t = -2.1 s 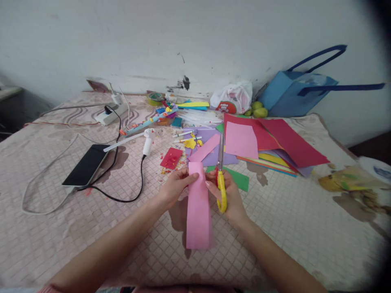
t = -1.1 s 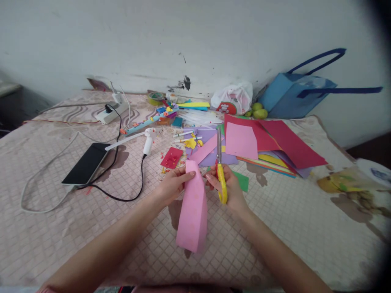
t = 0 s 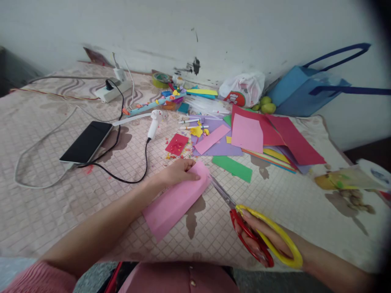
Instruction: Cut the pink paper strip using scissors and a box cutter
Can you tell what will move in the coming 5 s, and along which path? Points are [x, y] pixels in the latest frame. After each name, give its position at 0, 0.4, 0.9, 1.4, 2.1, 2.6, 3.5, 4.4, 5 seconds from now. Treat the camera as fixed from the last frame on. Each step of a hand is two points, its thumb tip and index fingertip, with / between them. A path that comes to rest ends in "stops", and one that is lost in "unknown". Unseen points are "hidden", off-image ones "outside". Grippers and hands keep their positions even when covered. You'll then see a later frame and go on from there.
long folded pink paper strip: [177, 201] [176, 200] [176, 200] [176, 200] [178, 200] [181, 197] [181, 190] stops
yellow and red scissors: [242, 216] [239, 216] [238, 215] [239, 215] [246, 203] [254, 144] [251, 130] [221, 124] [223, 127]
left hand: [202, 180]/[202, 176] [202, 180]/[203, 175] [202, 180]/[203, 175] [201, 180]/[203, 176] [200, 176]/[201, 160] [194, 169]/[197, 163] [194, 168]/[196, 163] [197, 165]/[196, 164] [197, 165]/[197, 163]
right hand: [238, 211]/[236, 231] [235, 211]/[234, 232] [235, 209]/[234, 232] [235, 210]/[234, 232] [236, 200]/[238, 213] [249, 146]/[255, 146] [247, 131]/[254, 129] [221, 124]/[224, 120] [259, 134]/[263, 131]

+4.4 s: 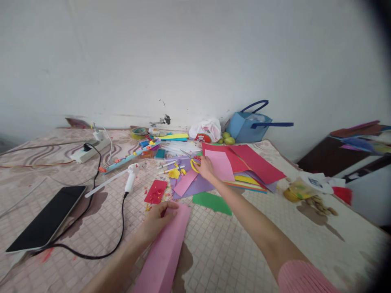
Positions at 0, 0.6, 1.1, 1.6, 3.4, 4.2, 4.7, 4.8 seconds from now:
long folded pink paper strip: [166, 248] [165, 252] [164, 253] [164, 255] [163, 267] [167, 285] [164, 273] [164, 275]
green and black box cutter: hidden hidden hidden hidden hidden [209, 200] [204, 204] [202, 206]
wide pink paper sheet: [220, 164] [220, 164] [215, 158] [216, 163] stops
left hand: [177, 212]/[178, 210] [177, 212]/[178, 209] [177, 211]/[178, 209] [176, 212]/[177, 209] [179, 220]/[182, 212] [181, 231]/[185, 224] [180, 227]/[183, 219] [180, 227]/[183, 219]
right hand: [196, 162]/[197, 158] [228, 164]/[231, 161] [223, 152]/[221, 150] [231, 174]/[226, 161] unknown

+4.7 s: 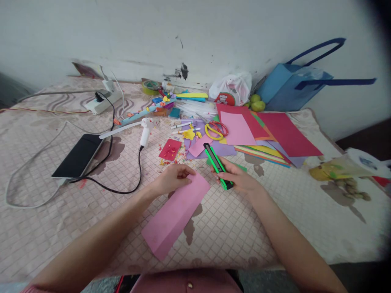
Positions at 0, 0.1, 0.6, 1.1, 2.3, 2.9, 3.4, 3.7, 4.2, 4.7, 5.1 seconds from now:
long folded pink paper strip: [176, 213] [175, 215] [175, 214] [178, 208] [178, 211] [180, 208] [184, 204] [185, 205] [189, 201] stops
left hand: [192, 183]/[195, 177] [192, 182]/[195, 177] [192, 179]/[194, 174] [194, 176]/[195, 169] [189, 180]/[193, 173] [191, 179]/[194, 172] [192, 183]/[195, 172] [189, 183]/[193, 174] [193, 182]/[193, 165] [191, 181]/[190, 167] [189, 179]/[192, 175]
right hand: [218, 176]/[211, 159] [217, 176]/[210, 160] [224, 167]/[217, 155] [213, 168]/[216, 164] [215, 173]/[211, 161] [207, 178]/[208, 170] [210, 176]/[211, 167] [210, 174]/[213, 167] [212, 172]/[214, 166] [213, 169]/[215, 164] [216, 167]/[218, 164]

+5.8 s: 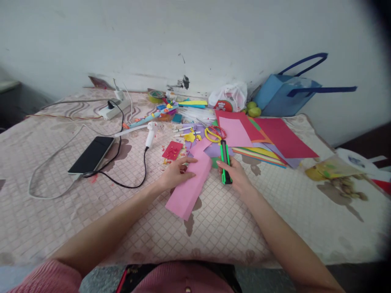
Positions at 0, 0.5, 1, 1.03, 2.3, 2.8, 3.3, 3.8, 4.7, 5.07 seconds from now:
long folded pink paper strip: [189, 187] [194, 181] [198, 177] [198, 177] [187, 191] [187, 192] [185, 194] [185, 198] stops
green and black box cutter: [225, 162] [223, 165] [226, 163] [226, 164] [221, 160] [218, 160] [219, 163] [232, 159] [229, 166] [231, 172]
left hand: [195, 176]/[196, 164] [195, 174]/[196, 160] [193, 184]/[195, 164] [193, 184]/[195, 164] [186, 182]/[191, 180] [184, 182]/[189, 181] [184, 183]/[188, 183] [185, 182]/[184, 184] [200, 220]/[208, 195] [192, 182]/[197, 178]
right hand: [217, 161]/[221, 161] [212, 167]/[220, 165] [216, 163]/[222, 161] [216, 163]/[222, 161] [219, 169]/[216, 158] [218, 166]/[213, 154] [220, 165]/[217, 153] [233, 161]/[227, 157] [218, 164]/[214, 160] [213, 170]/[211, 167]

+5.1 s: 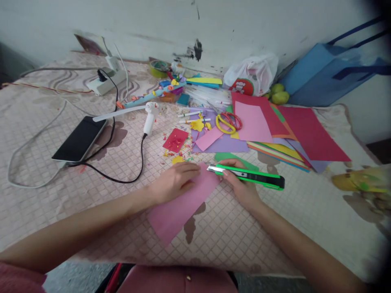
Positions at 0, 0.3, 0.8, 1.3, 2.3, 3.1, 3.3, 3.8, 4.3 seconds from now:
long folded pink paper strip: [183, 203] [184, 202] [184, 201] [184, 201] [182, 209] [180, 213] stops
green and black box cutter: [247, 176] [248, 174] [253, 177] [258, 179] [254, 180] [248, 179] [247, 177] [247, 174] [248, 178]
left hand: [197, 183]/[203, 177] [201, 186]/[206, 178] [199, 180]/[204, 174] [190, 165]/[195, 167] [202, 200]/[207, 185] [199, 209]/[209, 189] [200, 209]/[209, 189] [199, 208]/[211, 186] [199, 207]/[212, 185]
right hand: [224, 171]/[221, 166] [224, 171]/[220, 168] [227, 168]/[225, 161] [233, 170]/[230, 163] [227, 173]/[225, 163] [220, 178]/[216, 174] [219, 178]/[214, 173] [219, 177]/[214, 173] [218, 178]/[212, 176]

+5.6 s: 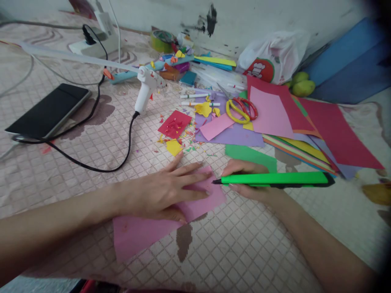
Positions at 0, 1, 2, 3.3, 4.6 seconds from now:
green and black box cutter: [275, 179] [268, 179] [265, 175] stops
right hand: [229, 184]/[221, 178] [224, 189]/[216, 179] stops

